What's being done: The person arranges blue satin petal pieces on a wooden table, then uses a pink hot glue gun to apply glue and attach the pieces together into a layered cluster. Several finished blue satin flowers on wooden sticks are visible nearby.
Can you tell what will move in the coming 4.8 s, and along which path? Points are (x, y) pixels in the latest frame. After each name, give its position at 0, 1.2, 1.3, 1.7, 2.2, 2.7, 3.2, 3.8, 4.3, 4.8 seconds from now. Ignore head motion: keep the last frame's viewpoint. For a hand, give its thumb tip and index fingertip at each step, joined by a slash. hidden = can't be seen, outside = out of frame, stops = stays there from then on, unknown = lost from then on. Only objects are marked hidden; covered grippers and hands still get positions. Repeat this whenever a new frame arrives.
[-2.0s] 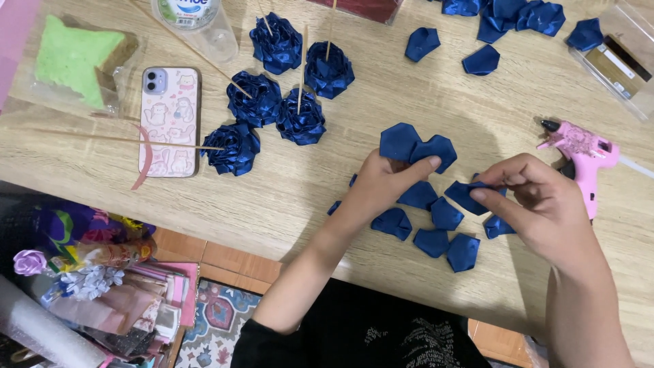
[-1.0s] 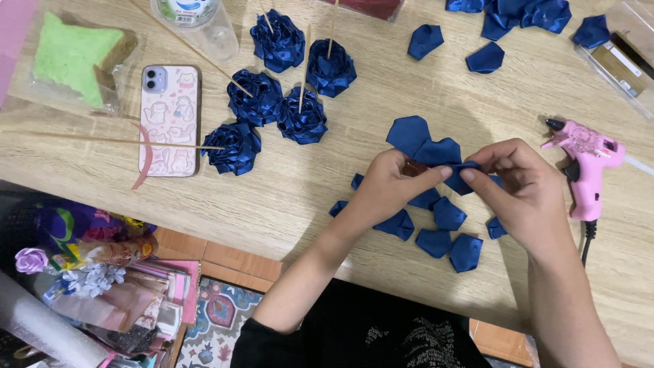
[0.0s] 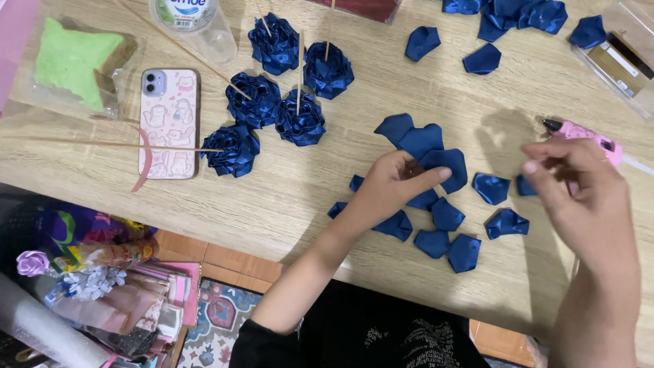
pink hot glue gun: (591, 143) (542, 210) (530, 207) (517, 209) (562, 179) (611, 156) (602, 152) stops
chain of glued blue satin petals: (422, 146) (412, 142) stops
blue satin petal: (490, 188) (490, 188) (490, 188) (490, 188) (490, 188) (490, 188) (490, 188) (500, 189) (511, 177) (496, 175)
left hand: (448, 173)/(416, 185) (439, 163)/(439, 162) (438, 163)/(439, 164) (440, 163)/(441, 166) (440, 162)/(442, 162) (440, 162)/(437, 160) (439, 160)/(437, 159) (440, 159)/(437, 161) (440, 160)/(439, 156) (440, 158)/(439, 156)
right hand: (528, 167)/(525, 153) (506, 234)/(505, 199) (497, 227)/(491, 221) (493, 228)/(489, 226) (529, 213)/(537, 187) (597, 176)/(608, 176) (600, 169)/(609, 181) (495, 205)/(470, 172) (512, 196)/(532, 204) (483, 186)/(490, 178)

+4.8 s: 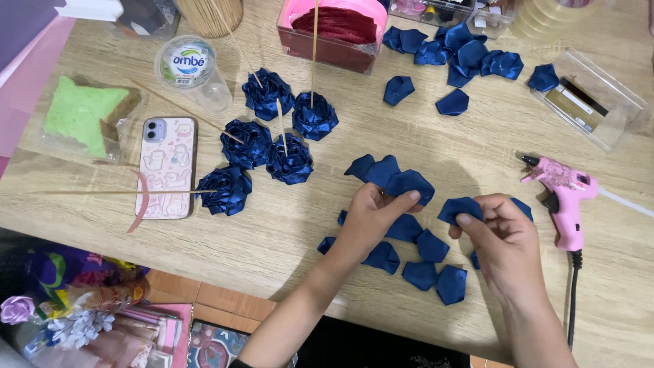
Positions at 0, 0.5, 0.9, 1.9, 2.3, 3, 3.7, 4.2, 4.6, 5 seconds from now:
pink hot glue gun: (565, 185) (565, 185) (565, 185) (565, 185) (565, 184) (507, 248) (487, 249) (586, 195) (573, 187) (566, 184)
chain of glued blue satin petals: (390, 176) (393, 176) (395, 178) (407, 186) (405, 186) (401, 185) (397, 186) (403, 187) stops
blue satin petal: (461, 211) (444, 203) (445, 208) (428, 200) hidden hidden hidden hidden hidden hidden
left hand: (417, 194)/(418, 192) (435, 213)/(427, 188) (420, 215)/(419, 195) (432, 208)/(432, 208) (431, 206)/(389, 219) (424, 202)/(383, 217) (426, 204)/(379, 221) (427, 202)/(386, 217) stops
right hand: (460, 219)/(466, 211) (438, 211)/(446, 207) (433, 213)/(442, 205) (477, 206)/(473, 186) (557, 210)/(579, 209) (486, 271)/(486, 235) (477, 268)/(472, 259) (567, 221)/(576, 206) (566, 207)/(578, 207) (566, 203)/(582, 209)

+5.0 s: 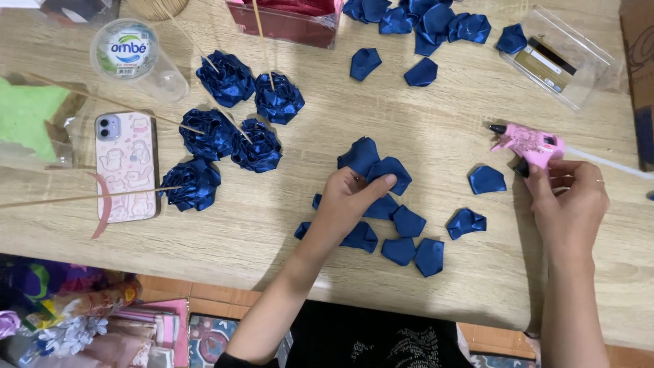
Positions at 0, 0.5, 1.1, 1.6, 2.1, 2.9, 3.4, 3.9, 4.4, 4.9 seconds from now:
pink hot glue gun: (533, 147) (526, 153) (526, 153) (526, 153) (526, 153) (532, 150) (568, 148) (489, 218) (471, 223) (488, 199)
blue satin petal: (486, 180) (484, 186) (423, 207) (416, 200) (407, 203) (394, 189) hidden hidden hidden hidden
left hand: (395, 179)/(355, 196) (393, 178)/(346, 197) (398, 183)/(366, 202) (404, 194)/(402, 181) (403, 196)/(398, 190) (391, 180)/(365, 201) (393, 180)/(400, 159) (391, 177)/(364, 204) (390, 178)/(356, 201) (392, 178)/(389, 195)
right hand: (537, 166)/(552, 171) (484, 192)/(482, 174) (428, 205)/(433, 196) (417, 195)/(423, 187) (412, 190)/(414, 188) (529, 177)/(553, 174) (537, 195)/(541, 177) (475, 249)/(471, 237) (462, 247)/(463, 248) (476, 228)/(468, 197)

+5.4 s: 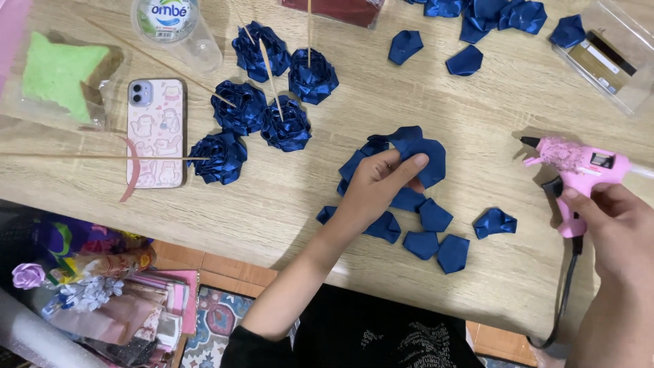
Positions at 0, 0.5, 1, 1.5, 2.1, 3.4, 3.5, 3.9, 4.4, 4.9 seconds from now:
pink hot glue gun: (580, 168) (567, 163) (567, 165) (567, 165) (567, 165) (567, 165) (567, 165) (567, 164) (629, 180) (528, 228)
blue satin petal: (495, 222) (495, 222) (486, 222) (490, 215) (431, 189) (428, 174) (428, 165) hidden hidden hidden
left hand: (424, 160)/(413, 183) (422, 164)/(425, 167) (421, 164)/(423, 167) (422, 165)/(427, 165) (426, 167)/(433, 163) (441, 186)/(434, 192) (437, 178)/(411, 195) (426, 166)/(408, 186) (426, 167)/(406, 181) (426, 165)/(405, 181)
right hand: (569, 190)/(576, 184) (568, 185)/(581, 188) (495, 240)/(474, 212) (510, 232)/(506, 228) (454, 188)/(473, 184) (452, 171)/(453, 163) (474, 170)/(470, 159) (563, 191)/(582, 200) (583, 214)/(592, 199) (497, 244)/(502, 213)

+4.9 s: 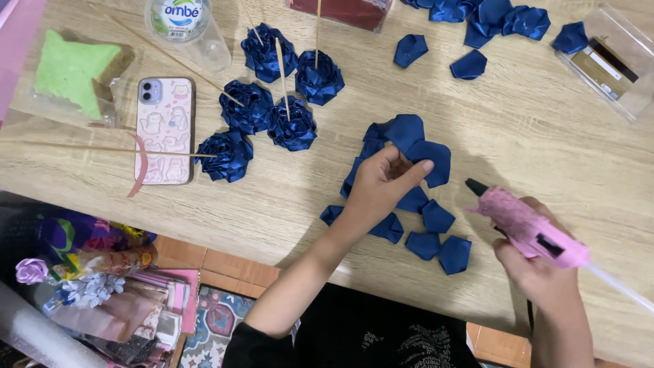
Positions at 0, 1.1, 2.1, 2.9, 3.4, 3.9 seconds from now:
pink hot glue gun: (529, 228) (519, 188) (525, 172) stops
chain of glued blue satin petals: (406, 137) (400, 137) (371, 114) (369, 120) (380, 127) (392, 141)
blue satin petal: (348, 186) (348, 186) (348, 186) (372, 198) (485, 218) (448, 201)
left hand: (430, 165)/(408, 180) (418, 158)/(406, 169) (386, 131)/(386, 129) (401, 131)/(392, 142) (415, 148)/(402, 162) (431, 163)/(414, 177)
right hand: (499, 245)/(504, 214) (503, 215)/(509, 181) (529, 193)/(550, 193) (378, 224)/(372, 208) (481, 222)/(480, 212) (451, 192)/(475, 157)

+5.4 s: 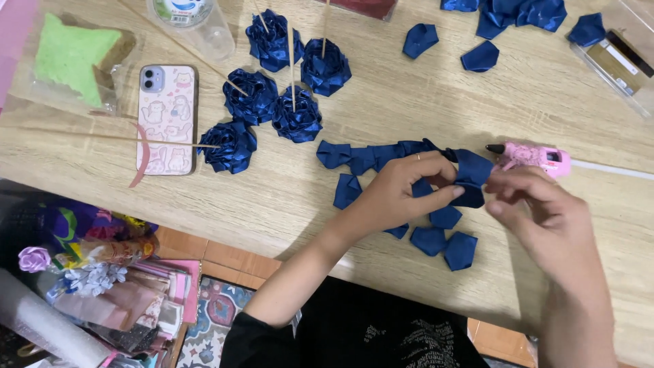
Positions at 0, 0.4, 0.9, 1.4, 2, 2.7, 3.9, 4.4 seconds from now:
pink hot glue gun: (536, 160) (536, 160) (536, 160) (536, 160) (537, 169) (547, 212) (519, 192) (533, 172)
chain of glued blue satin petals: (411, 151) (427, 150) (429, 149) (428, 142) (417, 135) (422, 133) (420, 132) (407, 117)
blue satin petal: (468, 195) (465, 191) (461, 183) (465, 174) (443, 165) hidden hidden hidden
left hand: (460, 191)/(448, 195) (458, 188)/(442, 194) (454, 179)/(450, 180) (456, 179)/(447, 179) (440, 164)/(431, 182) (443, 162)/(420, 178) (439, 159)/(414, 178) (408, 135)/(393, 155)
right hand: (492, 204)/(488, 183) (466, 184)/(466, 173) (465, 180)/(464, 169) (475, 169)/(474, 163) (534, 193)/(552, 194) (519, 238)/(524, 218) (517, 218)/(512, 201) (532, 197)/(557, 174)

